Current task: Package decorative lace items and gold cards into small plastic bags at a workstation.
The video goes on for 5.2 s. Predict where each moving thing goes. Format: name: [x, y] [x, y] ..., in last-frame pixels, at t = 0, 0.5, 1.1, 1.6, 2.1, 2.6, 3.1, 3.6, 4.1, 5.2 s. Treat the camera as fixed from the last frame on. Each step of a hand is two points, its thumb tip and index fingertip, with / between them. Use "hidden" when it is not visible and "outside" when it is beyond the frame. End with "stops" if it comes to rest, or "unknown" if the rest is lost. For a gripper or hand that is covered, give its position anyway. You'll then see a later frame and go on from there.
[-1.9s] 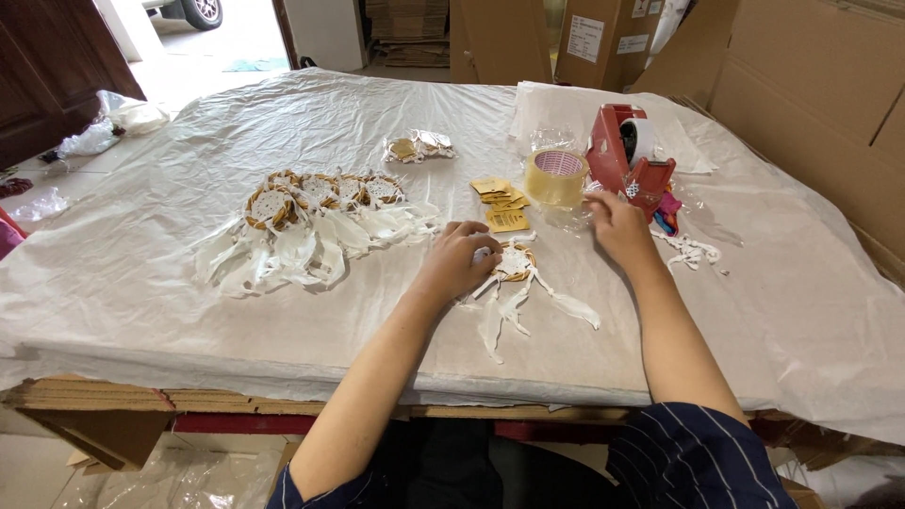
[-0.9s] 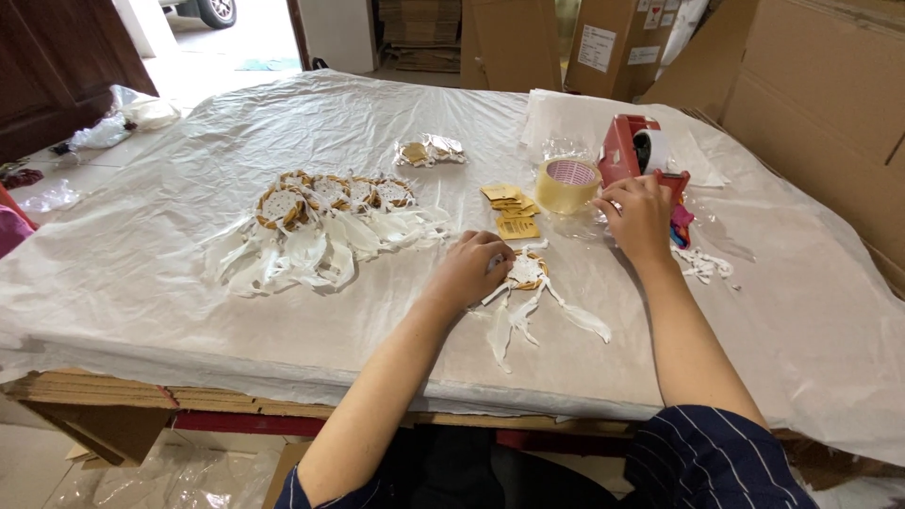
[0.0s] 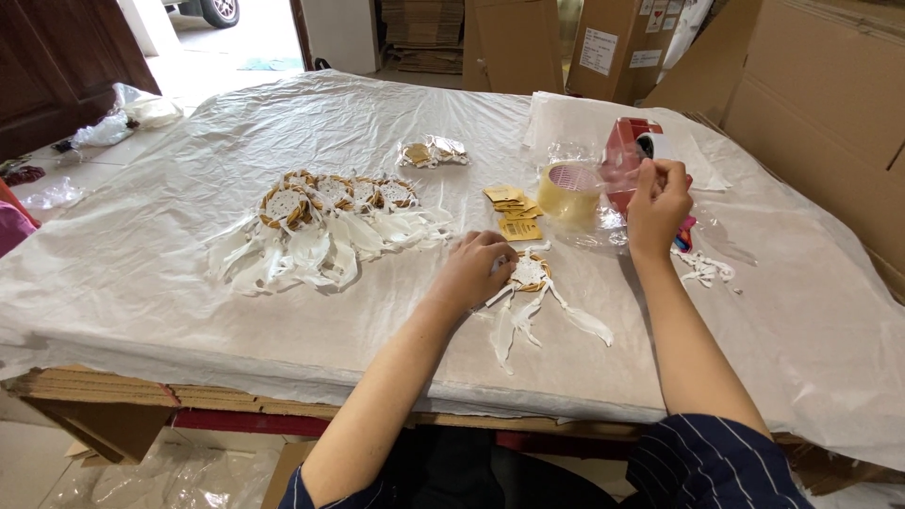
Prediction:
small clear plastic bag: [600, 181] [527, 231] [525, 240] [524, 249] [519, 253] [515, 250] [523, 234] [525, 232] [518, 225] [529, 229]
left hand: [511, 268]/[513, 263] [507, 220]/[505, 213] [510, 221]/[507, 209] [518, 231]/[513, 221] [496, 212]/[504, 205] [515, 240]/[512, 209] [505, 226]/[495, 196] [511, 230]/[501, 193] [492, 217]/[483, 189] [511, 227]/[509, 216]
right hand: [650, 160]/[647, 166] [559, 197]/[558, 200] [549, 208]/[552, 198] [531, 227]/[528, 224] [529, 220]/[524, 219] [519, 242]/[518, 220] [543, 208]/[549, 202] [547, 206]/[550, 203] [541, 240]/[550, 199] [550, 225]/[556, 218]

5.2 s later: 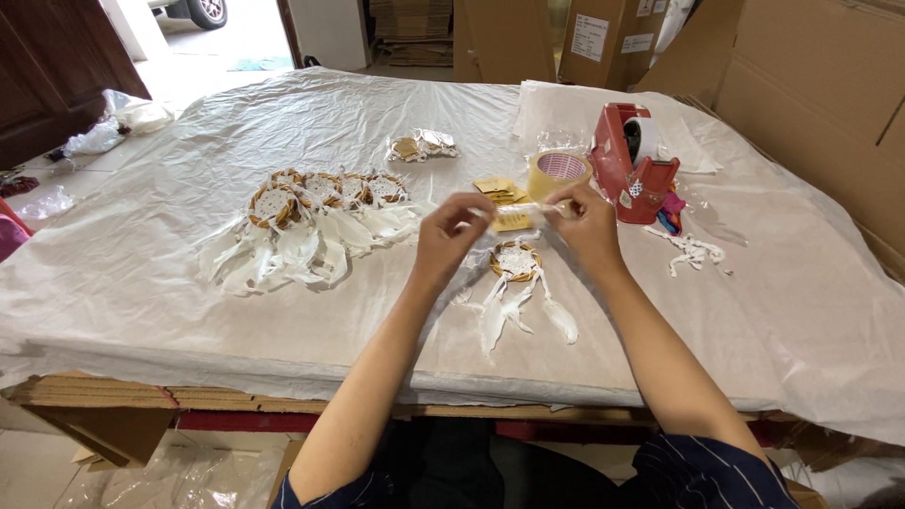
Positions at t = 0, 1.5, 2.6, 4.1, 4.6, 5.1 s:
white lace dreamcatcher with gold ring and feathers: [515, 262] [515, 262] [513, 259] [564, 215] [554, 217] [532, 230]
small clear plastic bag: [518, 221] [475, 192] [435, 185] [508, 271] [517, 281] [517, 281]
left hand: [498, 219]/[496, 208] [471, 201]/[438, 181] [457, 219]/[392, 170] [516, 276]/[492, 215] [501, 251]/[506, 259] [510, 237]/[512, 217]
right hand: [539, 215]/[545, 208] [500, 246]/[508, 198] [517, 263]/[518, 237] [575, 197]/[581, 175] [558, 204]/[567, 185] [528, 225]/[545, 196]

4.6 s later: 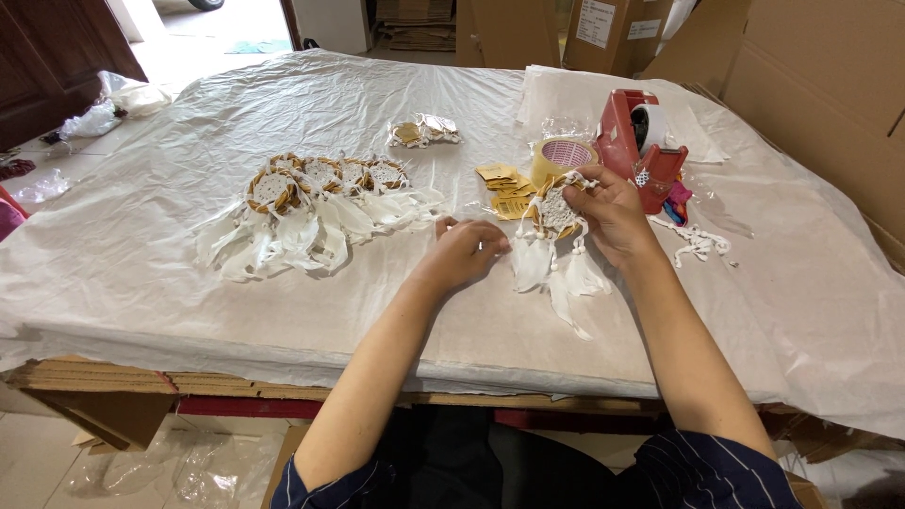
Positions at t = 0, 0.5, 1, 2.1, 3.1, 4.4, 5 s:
white lace dreamcatcher with gold ring and feathers: [560, 208] [538, 221] [522, 223] [512, 211] [479, 212] stops
left hand: [505, 242]/[510, 250] [515, 227]/[518, 207] [510, 222]/[506, 204] [503, 211]/[495, 197] [481, 190]/[466, 181] [471, 181]/[453, 172] [477, 181]/[462, 173]
right hand: [564, 194]/[574, 174] [534, 216]/[552, 185] [530, 203]/[544, 198] [526, 202]/[534, 189] [530, 201]/[528, 177] [519, 223]/[521, 208] [501, 238]/[490, 244]

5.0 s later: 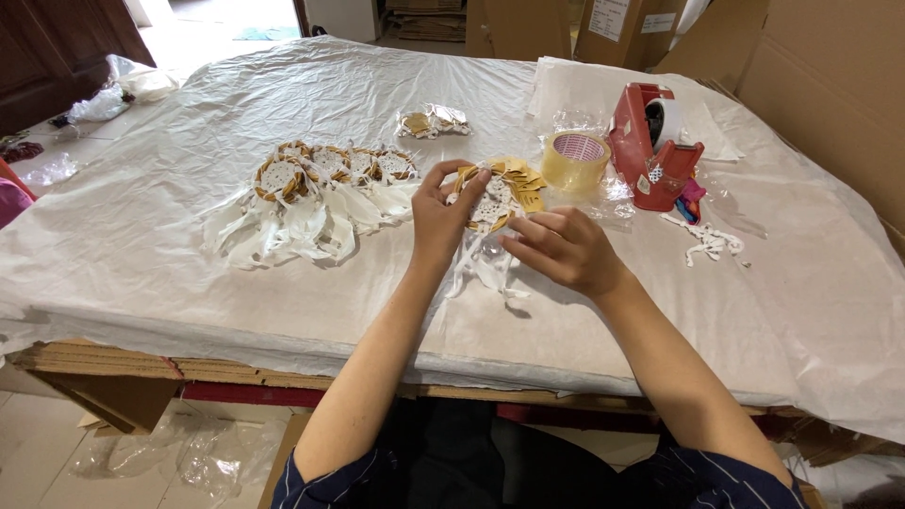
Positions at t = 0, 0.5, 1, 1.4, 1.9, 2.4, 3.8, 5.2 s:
white lace dreamcatcher with gold ring and feathers: [486, 202] [498, 213] [491, 209] [491, 210] [492, 208] [499, 208] [507, 211] [489, 188]
left hand: [488, 175]/[473, 167] [506, 191]/[489, 180] [498, 182]/[484, 173] [496, 182]/[482, 174] [495, 180]/[479, 172] [501, 189]/[486, 178] [510, 211]/[501, 187] [485, 185]/[467, 169]
right hand: [511, 234]/[500, 240] [529, 223]/[533, 208] [541, 209]/[551, 194] [535, 223]/[541, 205] [537, 232]/[539, 212] [540, 218]/[550, 183] [518, 226]/[524, 210] [512, 230]/[512, 226]

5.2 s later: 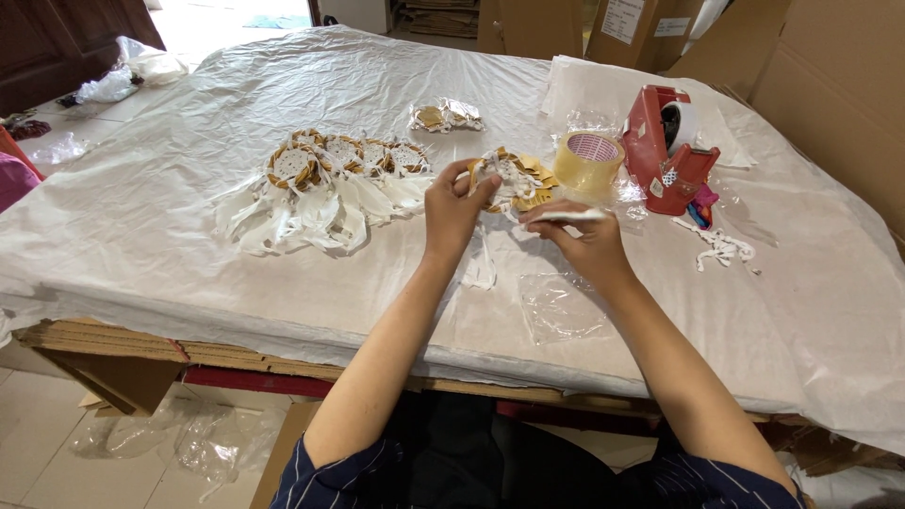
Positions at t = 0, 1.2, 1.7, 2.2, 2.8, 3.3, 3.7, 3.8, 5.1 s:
white lace dreamcatcher with gold ring and feathers: [503, 184] [528, 196] [527, 195] [527, 194] [524, 193] [511, 175] [516, 179] stops
left hand: [498, 181]/[480, 164] [528, 203]/[510, 175] [527, 201]/[508, 175] [526, 199]/[508, 174] [525, 196]/[504, 170] [505, 178]/[484, 162] [511, 182]/[491, 165] stops
right hand: [525, 227]/[526, 223] [535, 207]/[559, 192] [541, 206]/[564, 183] [544, 204]/[542, 194] [550, 198]/[543, 185] [512, 229]/[509, 230] [485, 259]/[480, 257] [485, 259]/[480, 258] [489, 255]/[489, 252]

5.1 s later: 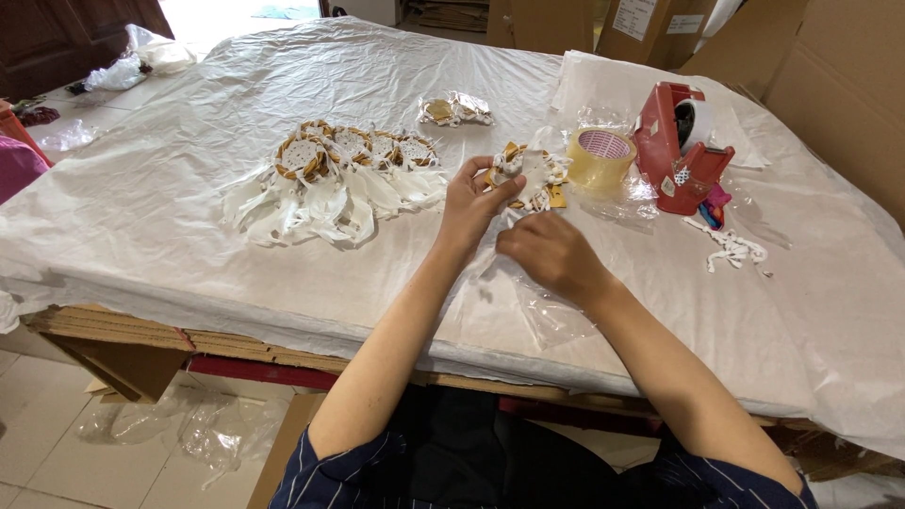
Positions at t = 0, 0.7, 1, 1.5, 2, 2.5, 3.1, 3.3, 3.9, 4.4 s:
white lace dreamcatcher with gold ring and feathers: [525, 180] [529, 179] [538, 186] [538, 188] [538, 187] [541, 189] [541, 192] [537, 189] [546, 197] [566, 193]
left hand: [523, 179]/[504, 161] [526, 185]/[502, 153] [531, 191]/[517, 166] [530, 206]/[519, 177] [526, 207]/[518, 179] [536, 213]/[526, 181] [538, 205]/[526, 182] [532, 193]/[515, 175] [542, 204]/[525, 170] [550, 200]/[553, 192]
right hand: [498, 251]/[497, 248] [548, 196]/[567, 187] [531, 210]/[552, 208] [535, 209]/[550, 205] [533, 213]/[548, 207] [538, 210]/[559, 200] [536, 217]/[555, 206] [537, 208]/[569, 192] [542, 210]/[556, 191] [563, 193]/[574, 188]

